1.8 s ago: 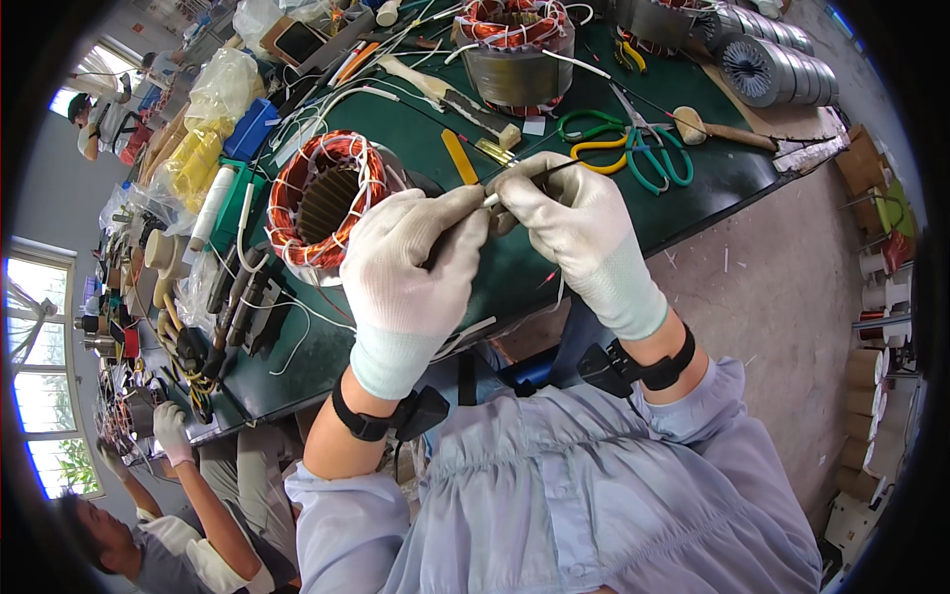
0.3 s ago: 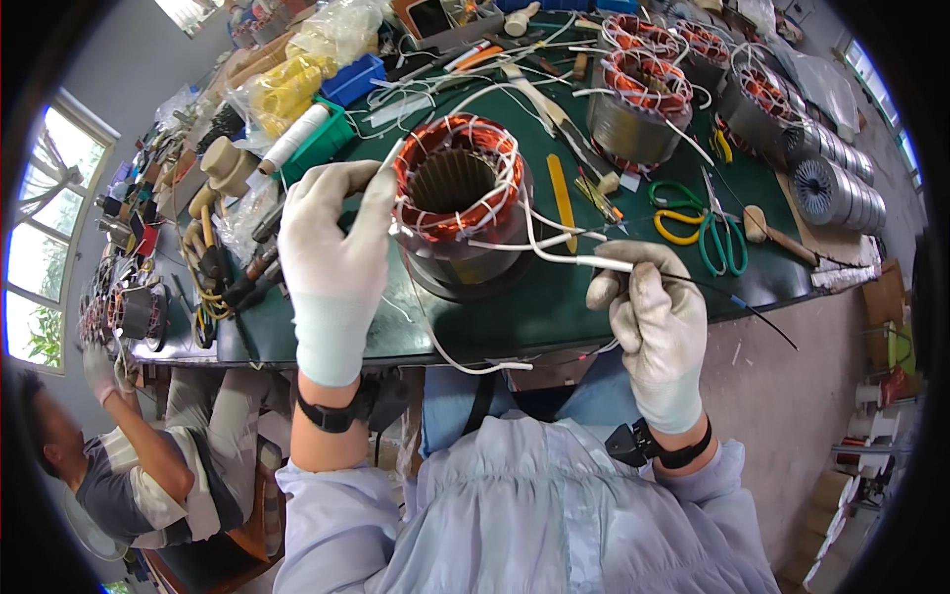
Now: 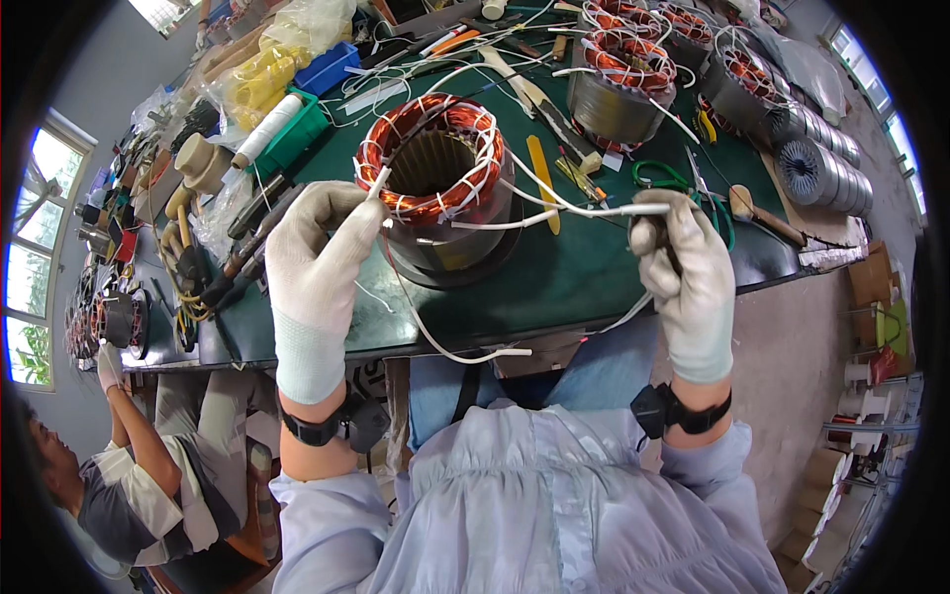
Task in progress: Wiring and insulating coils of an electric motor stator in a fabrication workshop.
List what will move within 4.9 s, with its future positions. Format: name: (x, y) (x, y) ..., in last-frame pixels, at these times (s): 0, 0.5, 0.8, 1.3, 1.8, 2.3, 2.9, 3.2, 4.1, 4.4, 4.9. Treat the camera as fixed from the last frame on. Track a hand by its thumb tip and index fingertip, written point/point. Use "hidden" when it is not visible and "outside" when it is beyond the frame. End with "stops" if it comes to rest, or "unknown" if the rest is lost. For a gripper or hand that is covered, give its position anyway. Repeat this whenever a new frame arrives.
copper-wound stator with white-sleeved leads: (438, 178) (440, 185) (441, 182) (442, 175) (441, 174) (442, 174) (442, 183) (437, 178) (443, 173) (444, 174) (453, 158)
white lacing cord: (626, 315) (617, 292) (612, 280) (605, 263) (631, 274) (583, 305) (559, 332) (562, 324) hidden hidden hidden
left hand: (369, 207)/(370, 203) (376, 220)/(377, 213) (348, 211)/(359, 200) (373, 248)/(387, 241) (405, 271)/(415, 262) (404, 264)/(411, 253) (495, 319)/(475, 283) (522, 293)/(483, 240) (509, 271)/(481, 249) (519, 267)/(484, 217) (497, 241)/(477, 150)
right hand: (685, 199)/(637, 199) (602, 397)/(591, 377) (571, 305)/(531, 309) (507, 73)/(525, 91) (628, 129)/(629, 124) (586, 184)/(558, 188) (573, 261)/(541, 258) (557, 265)/(538, 259) (579, 261)/(539, 256) (544, 264)/(513, 262) (538, 213)/(506, 229)

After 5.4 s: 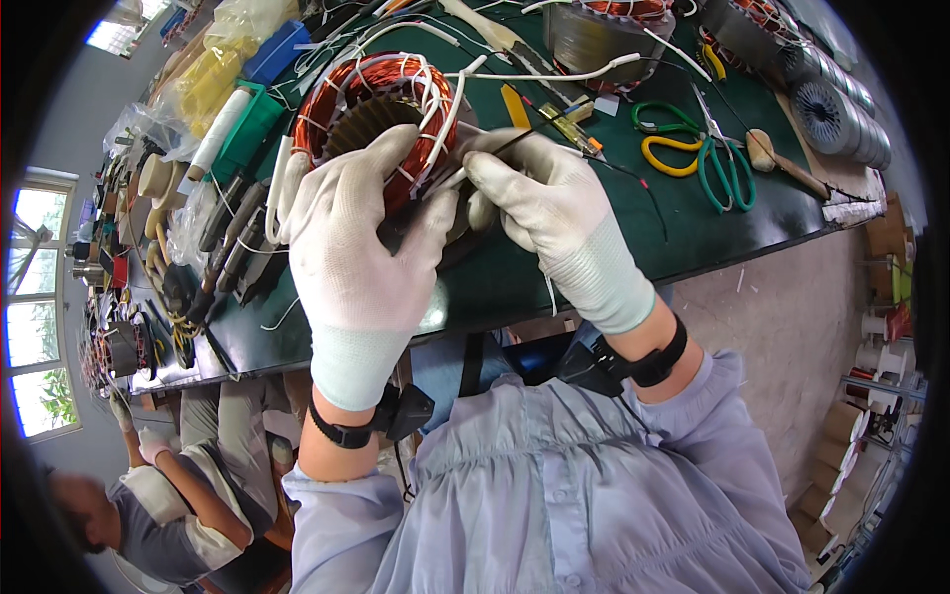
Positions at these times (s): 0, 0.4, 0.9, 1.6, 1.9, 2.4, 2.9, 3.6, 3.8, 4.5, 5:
copper-wound stator with white-sleeved leads: (386, 137) (400, 132) (394, 154) (373, 165) (375, 158) (382, 153) (380, 156) (368, 159) (370, 161) (373, 156) (380, 156)
white lacing cord: (551, 294) (596, 262) (638, 231) (531, 321) (535, 317) (551, 308) (540, 310) hidden hidden (522, 304) hidden
left hand: (431, 198)/(409, 134) (433, 211)/(413, 134) (304, 287)/(273, 254) (413, 285)/(392, 278) (483, 250)/(453, 207) (480, 225)/(455, 179) (411, 276)/(360, 226) (400, 227)/(393, 209) (400, 234)/(394, 210) (421, 226)/(397, 198) (410, 220)/(391, 200)
right hand: (483, 159)/(472, 178) (497, 258)/(496, 254) (680, 51)/(659, 69) (521, 173)/(488, 184) (562, 178)/(526, 186) (531, 195)/(515, 198) (507, 197)/(487, 204) (442, 200)/(431, 191) (454, 183)/(434, 183) (489, 153)/(444, 165) (506, 257)/(496, 221)

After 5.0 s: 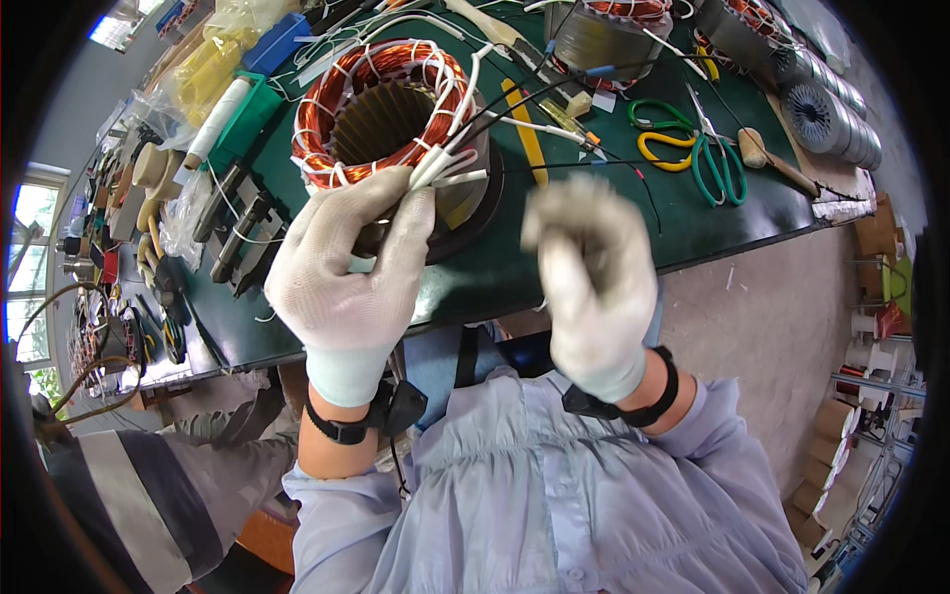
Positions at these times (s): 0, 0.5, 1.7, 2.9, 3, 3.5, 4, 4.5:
copper-wound stator with white-sleeved leads: (390, 137) (393, 134) (392, 134) (385, 137) (383, 138) (405, 157) (420, 181) (412, 155)
white lacing cord: hidden hidden (590, 265) (591, 264) (587, 270) (560, 275) (559, 284) hidden
small dark metal snips: hidden hidden (522, 63) (502, 88) (503, 86) hidden hidden hidden
left hand: (417, 201)/(400, 180) (419, 203)/(400, 182) (407, 197)/(417, 185) (420, 228)/(408, 210) (417, 227)/(411, 212) (402, 190)/(397, 175) (390, 189)/(377, 178) (408, 184)/(394, 182)
right hand: (515, 237)/(505, 201) (518, 168)/(490, 170) (498, 151)/(484, 117) (487, 165)/(484, 147) (482, 170)/(481, 147) (448, 170)/(451, 143) (455, 159)/(459, 138) (551, 322)/(527, 303)

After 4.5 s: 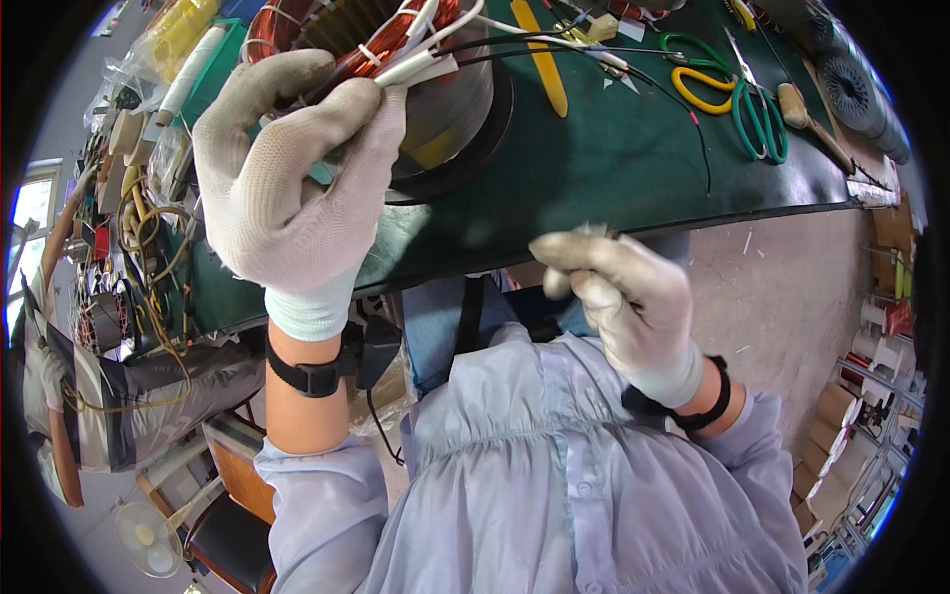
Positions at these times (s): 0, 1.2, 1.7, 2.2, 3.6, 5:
copper-wound stator with white-sleeved leads: (386, 62) (377, 92) (377, 58) (340, 55) stops
white lacing cord: hidden (487, 177) (441, 97) (631, 137) (522, 187) (472, 188)
left hand: (381, 98)/(357, 92) outside (309, 24)/(355, 8) (465, 233)/(440, 184) (381, 195)/(460, 191) (451, 281)/(462, 239)
right hand: (571, 275)/(540, 250) (439, 97)/(401, 157) (458, 138)/(465, 115) (824, 366)/(837, 348) (710, 371)/(702, 362) (497, 289)/(488, 288)

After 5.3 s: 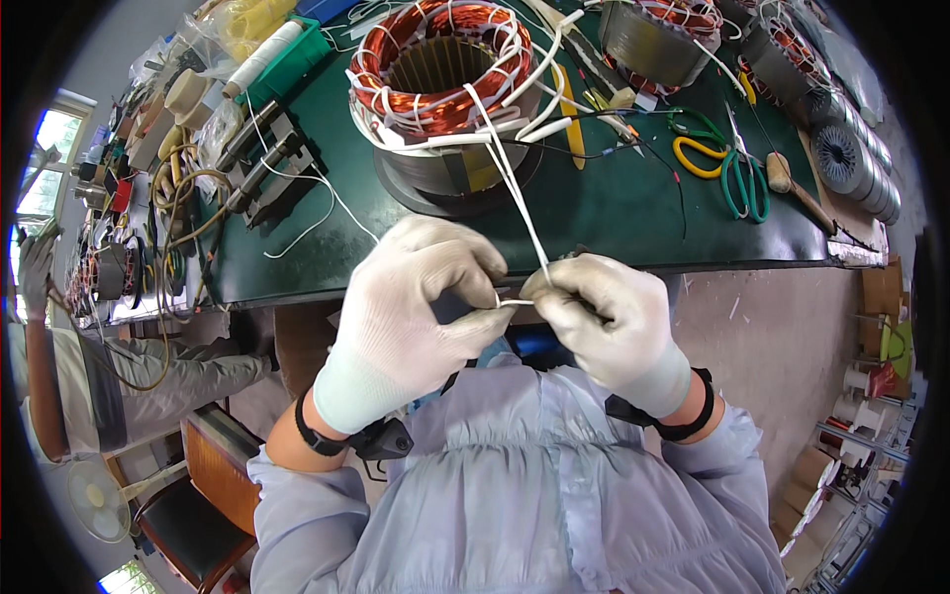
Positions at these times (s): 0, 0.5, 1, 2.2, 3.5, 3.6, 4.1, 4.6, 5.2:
copper-wound stator with white-sleeved leads: (445, 95) (445, 95) (445, 95) (445, 95) (445, 95) (445, 95) (445, 95) (437, 78) (449, 75)
white lacing cord: (527, 223) (532, 218) (557, 201) (541, 204) (489, 206) (482, 209) (496, 216) (486, 206) (489, 208)
small dark metal snips: hidden hidden hidden hidden hidden hidden (658, 197) (661, 113) (653, 25)
left hand: (497, 313)/(471, 308) (476, 298)/(414, 296) (564, 268)/(567, 218) (521, 274)/(525, 251) (515, 289)/(514, 269) (499, 290)/(498, 264) (331, 229)/(327, 195) (418, 168)/(407, 142) (430, 160)/(421, 144)
right hand: (537, 302)/(537, 288) (533, 310)/(550, 303) (589, 235)/(590, 267) (560, 256)/(548, 267) (595, 332)/(577, 320) (571, 354)/(548, 337) (623, 245)/(602, 225) (525, 32)/(525, 7) (602, 96)/(600, 64)

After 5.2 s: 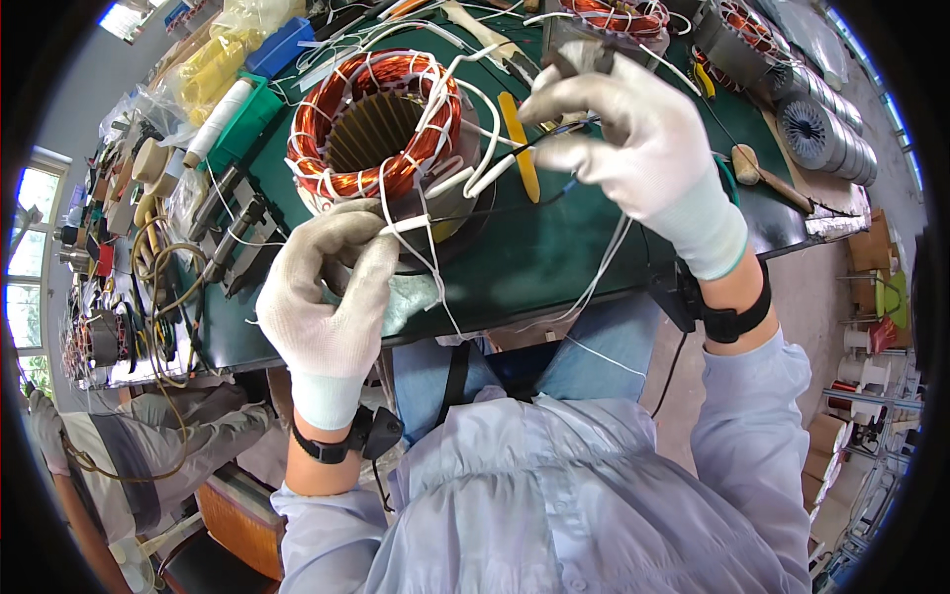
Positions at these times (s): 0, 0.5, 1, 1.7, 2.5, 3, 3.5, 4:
white lacing cord: (439, 282) (436, 277) (437, 265) (441, 262) (485, 303) (462, 262) (451, 258) (524, 288)
small dark metal snips: (585, 56) hidden hidden hidden hidden hidden hidden (628, 184)
left hand: (379, 240)/(368, 225) (396, 237)/(379, 221) (404, 211)/(384, 200) (412, 197)/(390, 187) (403, 201)/(387, 205) (401, 200)/(386, 203) (405, 203)/(385, 207) (408, 197)/(394, 206)
right hand: (538, 147)/(534, 111) (494, 195)/(482, 170) (510, 163)/(490, 153) (462, 174)/(462, 149) (546, 377)/(530, 384) (568, 264)/(548, 248) (450, 186)/(444, 175) (542, 387)/(517, 357)

